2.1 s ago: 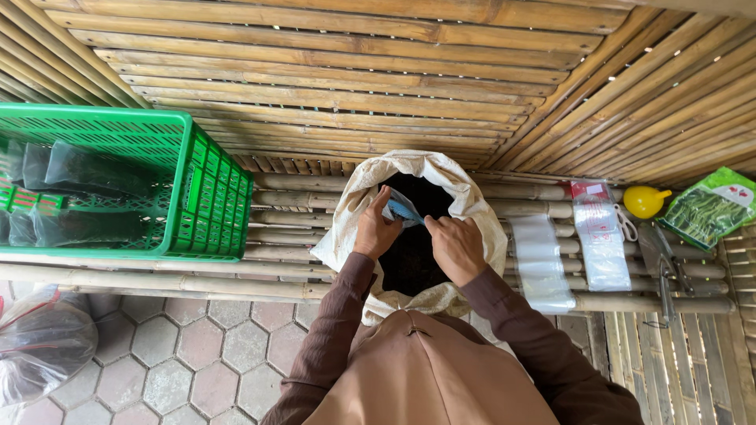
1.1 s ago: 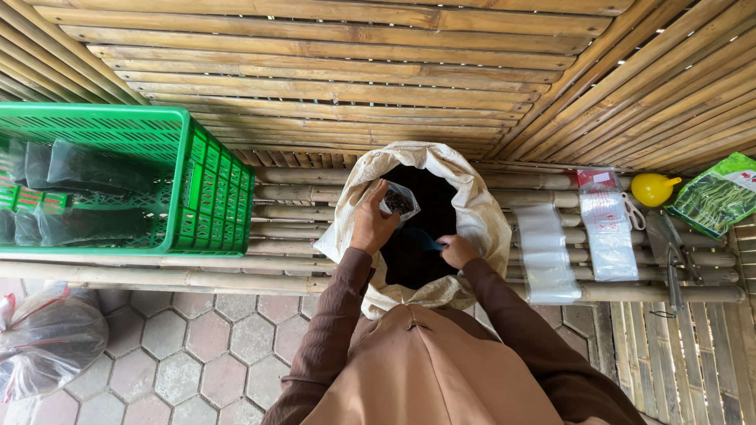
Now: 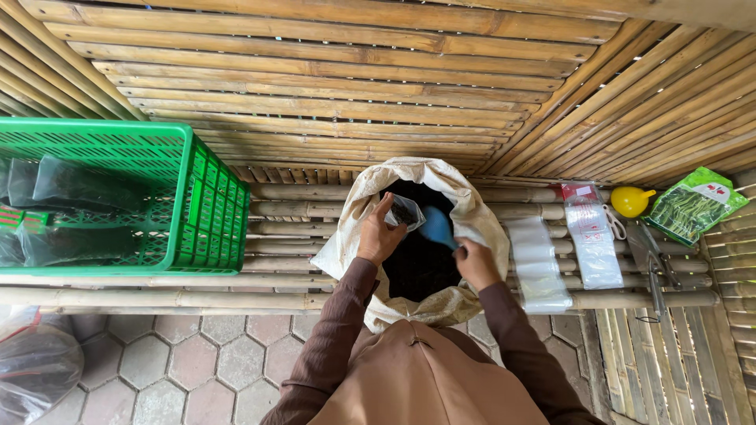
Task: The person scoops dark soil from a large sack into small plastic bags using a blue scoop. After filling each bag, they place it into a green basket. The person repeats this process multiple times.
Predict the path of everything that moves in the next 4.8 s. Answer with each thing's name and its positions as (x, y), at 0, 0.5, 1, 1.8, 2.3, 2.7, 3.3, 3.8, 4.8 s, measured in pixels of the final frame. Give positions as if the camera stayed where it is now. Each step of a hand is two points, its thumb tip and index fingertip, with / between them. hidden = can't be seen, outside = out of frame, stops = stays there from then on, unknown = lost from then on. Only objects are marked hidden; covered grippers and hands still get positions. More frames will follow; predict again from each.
small clear plastic bag: (404, 214) (401, 214) (405, 239) (393, 241) (411, 244) (424, 247) (431, 252) (427, 259) (423, 254)
left hand: (405, 227)/(390, 191) (397, 226)/(397, 199) (394, 239)/(385, 228) (388, 242)/(380, 205) (405, 241)/(403, 237) (413, 243)/(414, 238) (423, 242)/(425, 238) (410, 253)/(414, 250) (410, 259)/(411, 235)
right hand: (457, 251)/(454, 240) (402, 235)/(407, 232) (418, 236)/(432, 234) (404, 242)/(405, 237) (425, 228)/(429, 232) (443, 233)/(444, 236) (449, 243)/(449, 240) (447, 248)/(446, 242) (444, 254)/(442, 238)

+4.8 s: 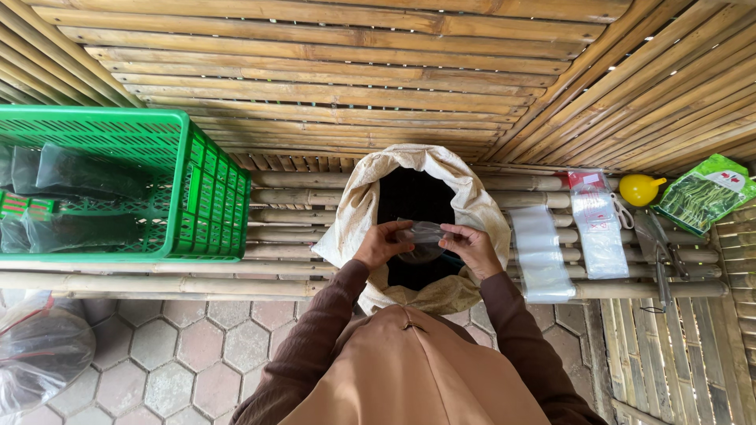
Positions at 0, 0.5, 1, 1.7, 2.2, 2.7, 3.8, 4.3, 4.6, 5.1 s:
small clear plastic bag: (423, 242) (416, 242) (415, 242) (113, 277) outside outside (51, 227) (59, 222) stops
left hand: (410, 247)/(411, 223) (403, 240)/(401, 236) (406, 239)/(404, 233) (86, 275)/(83, 259) outside (14, 211)/(19, 213) (88, 237)/(91, 234) (81, 212)/(77, 204) (86, 200)/(76, 180) (43, 174)/(34, 141)
right hand: (444, 242)/(442, 227) (436, 240)/(439, 236) (440, 231)/(438, 225) (200, 213)/(198, 209) outside (43, 182)/(44, 182) (20, 204)/(42, 213) (86, 195)/(95, 182) (82, 199)/(73, 168) (45, 168)/(37, 137)

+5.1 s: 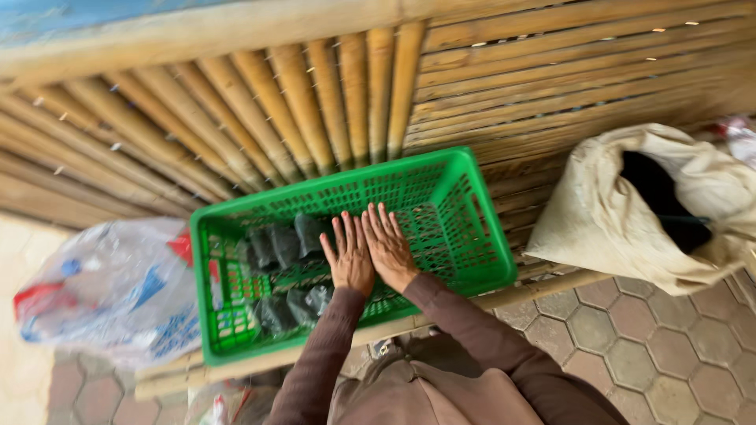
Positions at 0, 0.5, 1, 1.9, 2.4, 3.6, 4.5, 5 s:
left hand: (363, 247)/(355, 217) (498, 284)/(512, 248) (678, 342)/(692, 309) outside outside outside/(748, 216) outside outside
right hand: (370, 240)/(365, 212) (510, 281)/(527, 248) (692, 343)/(713, 315) outside outside outside outside outside

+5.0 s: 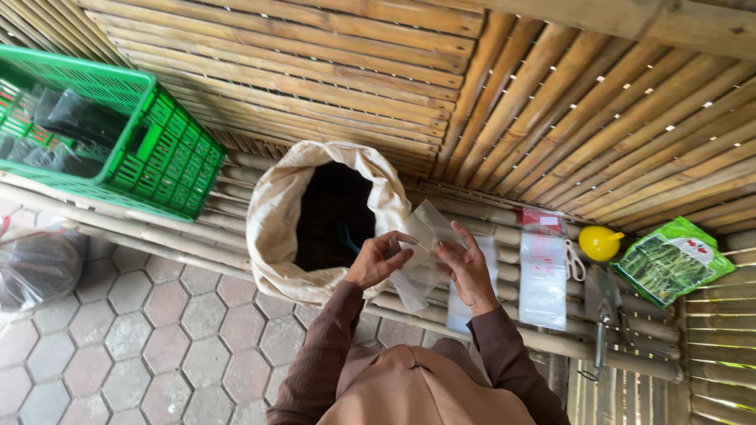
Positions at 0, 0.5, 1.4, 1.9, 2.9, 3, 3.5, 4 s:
blue plastic scoop: (346, 237) (346, 237) hidden hidden (362, 208) (357, 212) (341, 228) (343, 224)
small clear plastic bag: (419, 250) (315, 213) (301, 220) (303, 220) (261, 191) stops
left hand: (410, 254)/(414, 244) (313, 214)/(309, 190) (308, 225)/(311, 216) (293, 215)/(306, 213) (244, 194)/(256, 173) (242, 193)/(254, 174) (248, 190)/(256, 174) (241, 193)/(253, 173)
right hand: (445, 250)/(452, 224) (334, 213)/(337, 209) (330, 221)/(321, 214) (315, 231)/(316, 230) (365, 236)/(368, 222) (361, 238)/(363, 231) (350, 245)/(354, 246) (347, 234)/(348, 223)

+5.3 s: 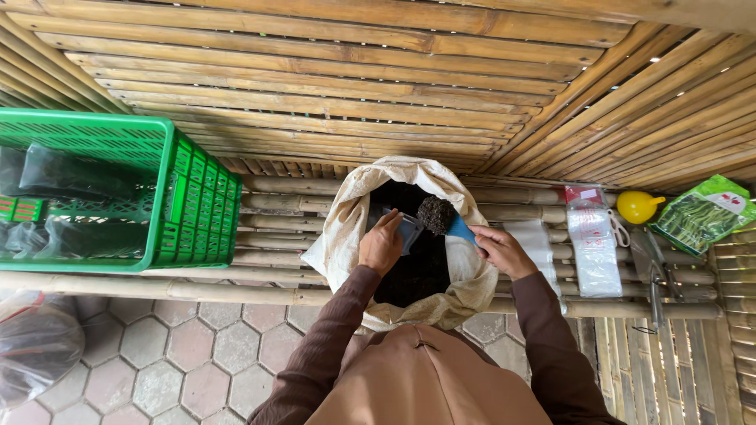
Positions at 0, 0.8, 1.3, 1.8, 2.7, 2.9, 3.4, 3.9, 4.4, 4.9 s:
blue plastic scoop: (445, 221) (422, 244) (424, 225) (434, 203) (407, 241) (432, 211) (414, 239) (413, 242) (437, 229) (448, 225)
small clear plastic bag: (404, 230) (409, 234) (402, 228) (406, 220) (394, 218) (392, 221) (389, 225) (387, 229) (404, 219) (413, 224)
left hand: (396, 234)/(400, 215) (417, 251)/(424, 229) (396, 238)/(398, 211) (387, 233)/(390, 200) (379, 230)/(378, 197) (378, 233)/(377, 200) (374, 235)/(372, 203) (374, 233)/(371, 201) (395, 236)/(393, 205) (413, 236)/(416, 200)
right hand: (478, 239)/(469, 229) (435, 251)/(434, 249) (455, 247)/(452, 242) (426, 227)/(439, 201) (420, 257)/(418, 248) (434, 223)/(435, 216) (421, 250)/(417, 247) (423, 246)/(416, 245) (469, 249)/(461, 244) (490, 242)/(476, 233)

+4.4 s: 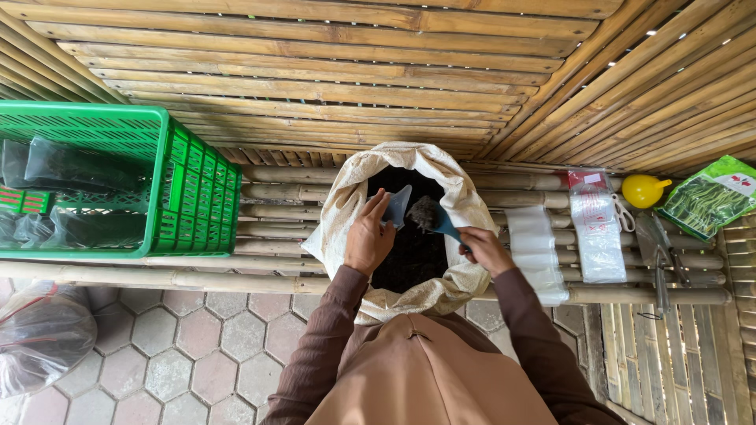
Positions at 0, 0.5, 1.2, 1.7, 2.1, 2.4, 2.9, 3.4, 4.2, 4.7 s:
blue plastic scoop: (432, 217) (441, 212) (404, 205) (435, 190) (433, 205) (412, 230) (418, 227) (450, 197) (417, 224) (406, 209)
left hand: (388, 224)/(385, 193) (405, 223)/(408, 188) (389, 212)/(392, 178) (377, 205)/(380, 171) (368, 218)/(369, 183) (366, 217)/(367, 183) (376, 221)/(375, 187) (395, 223)/(394, 189) (407, 239)/(417, 202) (391, 221)/(391, 185)
right hand: (464, 237)/(457, 232) (483, 228)/(469, 220) (430, 218)/(427, 218) (455, 219)/(458, 208) (428, 227)/(436, 213) (414, 238)/(411, 235) (434, 239)/(429, 234) (489, 221)/(479, 211) (431, 230)/(436, 233) (437, 226)/(433, 218)

